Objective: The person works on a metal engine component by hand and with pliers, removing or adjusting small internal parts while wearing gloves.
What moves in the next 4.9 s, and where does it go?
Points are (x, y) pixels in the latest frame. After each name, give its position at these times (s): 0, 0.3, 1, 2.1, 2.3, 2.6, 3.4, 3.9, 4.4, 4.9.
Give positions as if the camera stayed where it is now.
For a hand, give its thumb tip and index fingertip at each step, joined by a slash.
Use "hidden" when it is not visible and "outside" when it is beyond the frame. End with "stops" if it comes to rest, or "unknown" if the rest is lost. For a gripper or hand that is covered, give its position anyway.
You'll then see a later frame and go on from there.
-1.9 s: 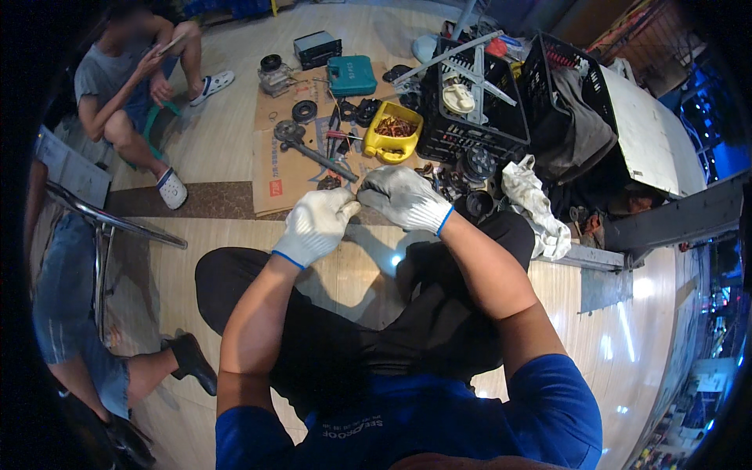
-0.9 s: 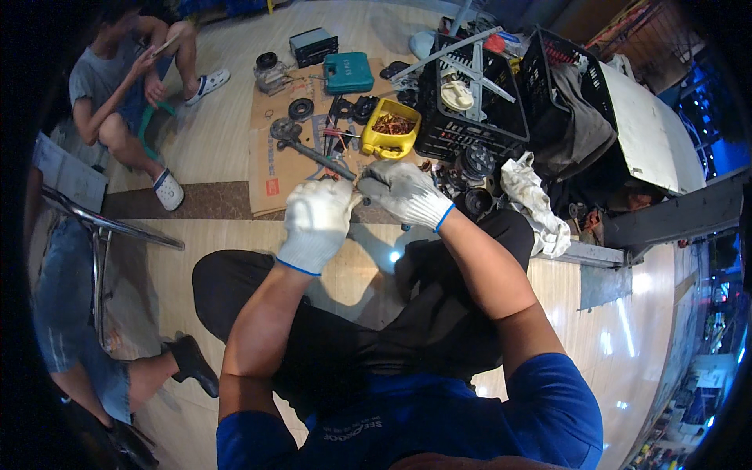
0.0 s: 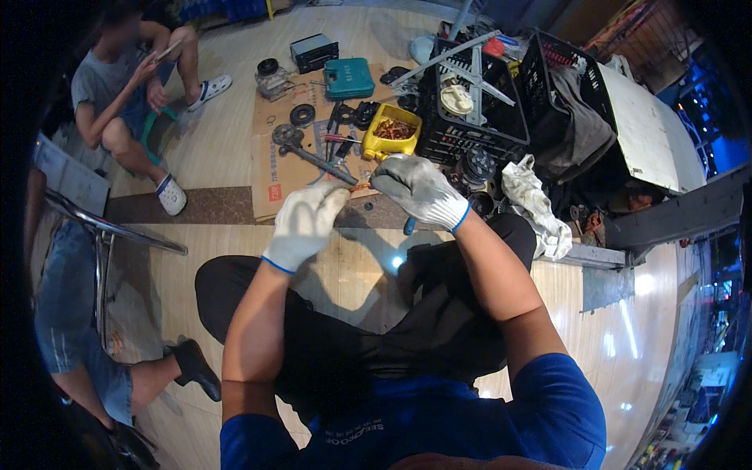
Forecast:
copper wire bundle: (360, 186) (358, 197) (347, 199) (334, 192) (325, 191) (325, 191) (324, 188) (330, 187) stops
left hand: (337, 199)/(339, 190) (345, 200)/(342, 200) (333, 200)/(334, 202) (323, 190)/(320, 200) (318, 187)/(318, 198) (322, 192)/(311, 186) (322, 189)/(314, 191) (321, 192)/(312, 178) (319, 186)/(316, 192) (319, 184)/(311, 173)
right hand: (375, 185)/(379, 182) (376, 196)/(382, 189) (369, 195)/(372, 186) (345, 196)/(352, 188) (341, 192)/(349, 187) (341, 187)/(348, 188) (340, 181)/(347, 180) (349, 182)/(356, 187) (348, 188)/(355, 177) (348, 183)/(357, 179)

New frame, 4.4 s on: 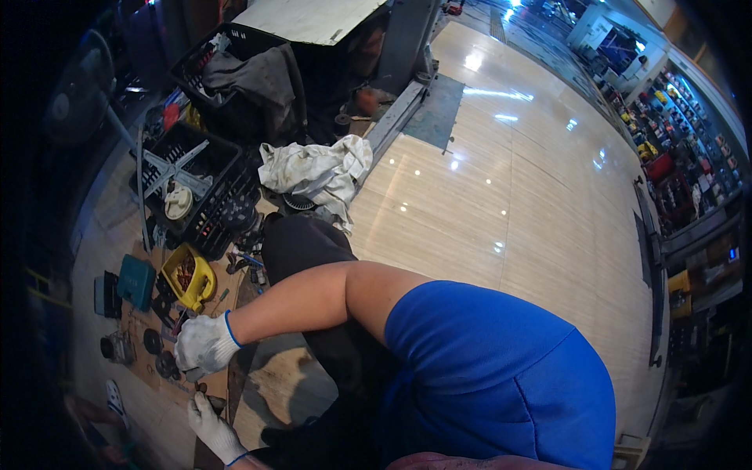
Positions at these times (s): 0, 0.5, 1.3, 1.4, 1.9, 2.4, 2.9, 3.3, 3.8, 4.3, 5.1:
copper wire bundle: (195, 387) (193, 384) (193, 390) (191, 394) (195, 388) (193, 386) (196, 392) (188, 396) (194, 393) (195, 391) (207, 374)
left hand: (194, 393)/(201, 392) (192, 393)/(186, 389) (193, 397)/(186, 395) (192, 397)/(187, 395) (189, 393)/(197, 392) (191, 391)/(192, 388) (197, 393)/(194, 396) (190, 393)/(195, 391) (190, 393)/(192, 397) (197, 400)/(196, 398) (207, 389)/(202, 389)
right hand: (199, 376)/(194, 362) (194, 376)/(195, 362) (192, 378)/(202, 365) (192, 379)/(199, 366) (201, 380)/(197, 365) (197, 375)/(197, 362) (193, 382)/(199, 369) (195, 383)/(197, 369) (193, 385)/(199, 374) (200, 388)/(203, 378) (190, 352)/(188, 352)

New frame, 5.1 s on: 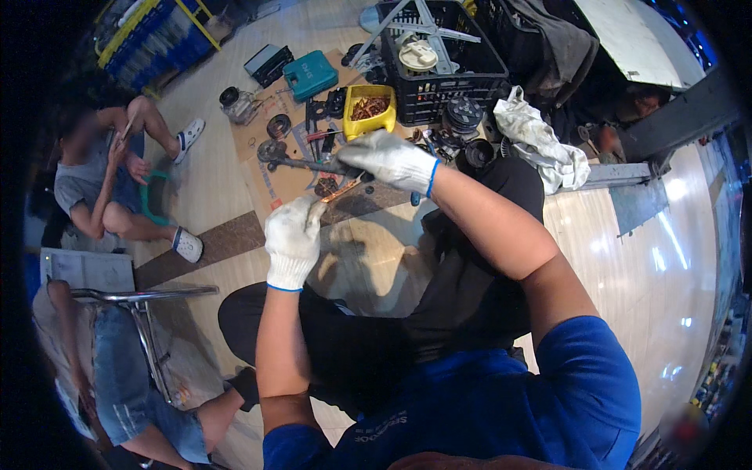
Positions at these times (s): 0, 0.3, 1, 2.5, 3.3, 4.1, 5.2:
copper wire bundle: (338, 193) (329, 190) (330, 191) (327, 189) (316, 185) (319, 181) (325, 190)
left hand: (323, 204)/(316, 198) (316, 199)/(311, 192) (315, 202)/(308, 192) (318, 198)/(314, 196) (313, 191)/(327, 200) (319, 194)/(322, 196) (325, 200)/(319, 197)
right hand: (349, 163)/(341, 161) (351, 178)/(348, 158) (350, 187)/(350, 173) (330, 201)/(325, 175) (332, 192)/(330, 181) (331, 187)/(339, 177) (340, 193)/(341, 184)

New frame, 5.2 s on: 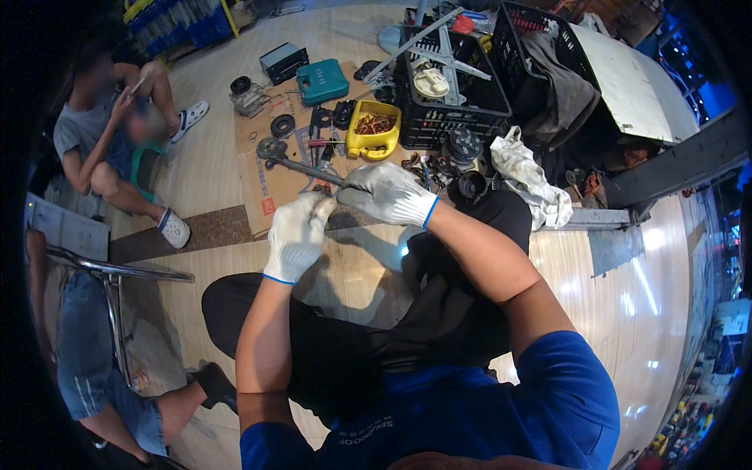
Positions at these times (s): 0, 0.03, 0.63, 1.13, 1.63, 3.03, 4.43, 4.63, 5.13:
copper wire bundle: (333, 195) (332, 195) (334, 196) (336, 196) (333, 195) (326, 192) (329, 182) (333, 179) (326, 182)
left hand: (332, 204)/(325, 201) (332, 206)/(325, 200) (326, 202)/(324, 205) (327, 205)/(325, 195) (329, 203)/(325, 201) (318, 198)/(314, 188) (320, 186)/(319, 176) (319, 190)/(309, 181) (317, 195)/(305, 189)
right hand: (348, 200)/(348, 192) (348, 201)/(349, 193) (347, 203)/(354, 189) (347, 199)/(353, 201) (344, 202)/(351, 193) (342, 199)/(343, 194) (345, 195)/(348, 178) (351, 189)/(361, 182) (344, 190)/(353, 184)

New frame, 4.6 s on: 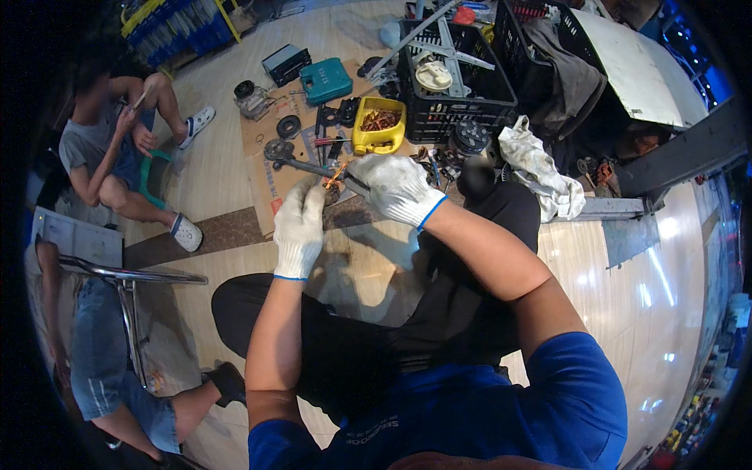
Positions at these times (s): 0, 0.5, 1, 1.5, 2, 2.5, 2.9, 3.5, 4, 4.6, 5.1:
copper wire bundle: (334, 179) (327, 181) (327, 177) (322, 176) (333, 215) (304, 180) (328, 209) (319, 211) (304, 182) (332, 196) (325, 211)
left hand: (320, 190)/(310, 181) (319, 195)/(307, 190) (314, 188)/(305, 194) (300, 186)/(309, 193) (315, 221)/(307, 220) (287, 195)/(282, 200) (302, 215)/(304, 223) (305, 219)/(296, 223) (284, 196)/(286, 203) (314, 207)/(307, 205) (313, 218)/(310, 223)
right hand: (352, 188)/(361, 180) (344, 189)/(354, 183) (337, 189)/(349, 185) (332, 193)/(339, 185) (361, 184)/(354, 178) (339, 201)/(344, 195) (339, 200)/(336, 188) (347, 204)/(343, 195) (335, 200)/(339, 193) (339, 212)/(337, 183) (353, 205)/(350, 198)

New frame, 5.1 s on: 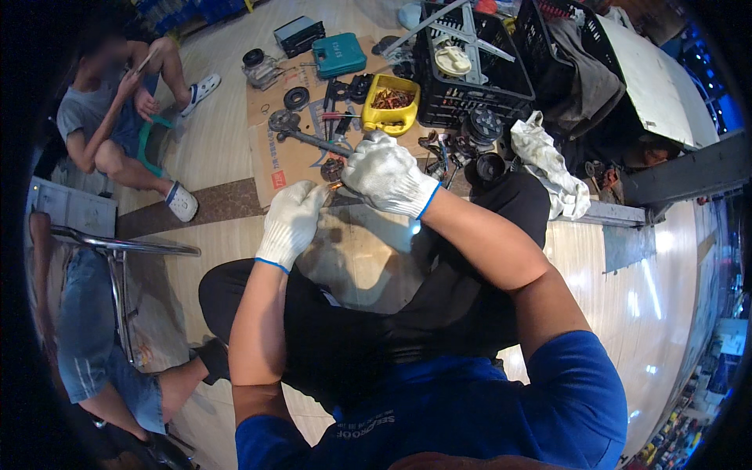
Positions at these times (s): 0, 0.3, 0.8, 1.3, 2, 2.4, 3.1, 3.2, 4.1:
left hand: (322, 192)/(317, 197) (327, 191)/(320, 174) (328, 187)/(322, 185) (319, 180)/(315, 195) (315, 178)/(315, 187) (318, 182)/(316, 196) (314, 186)/(308, 193) (314, 186)/(305, 189) (321, 187)/(322, 188)
right hand: (365, 182)/(363, 174) (348, 197)/(356, 176) (362, 188)/(368, 176) (382, 171)/(365, 161) (364, 189)/(372, 176) (379, 177)/(365, 159) (382, 175)/(361, 163) (384, 161)/(369, 139) (351, 193)/(365, 178)

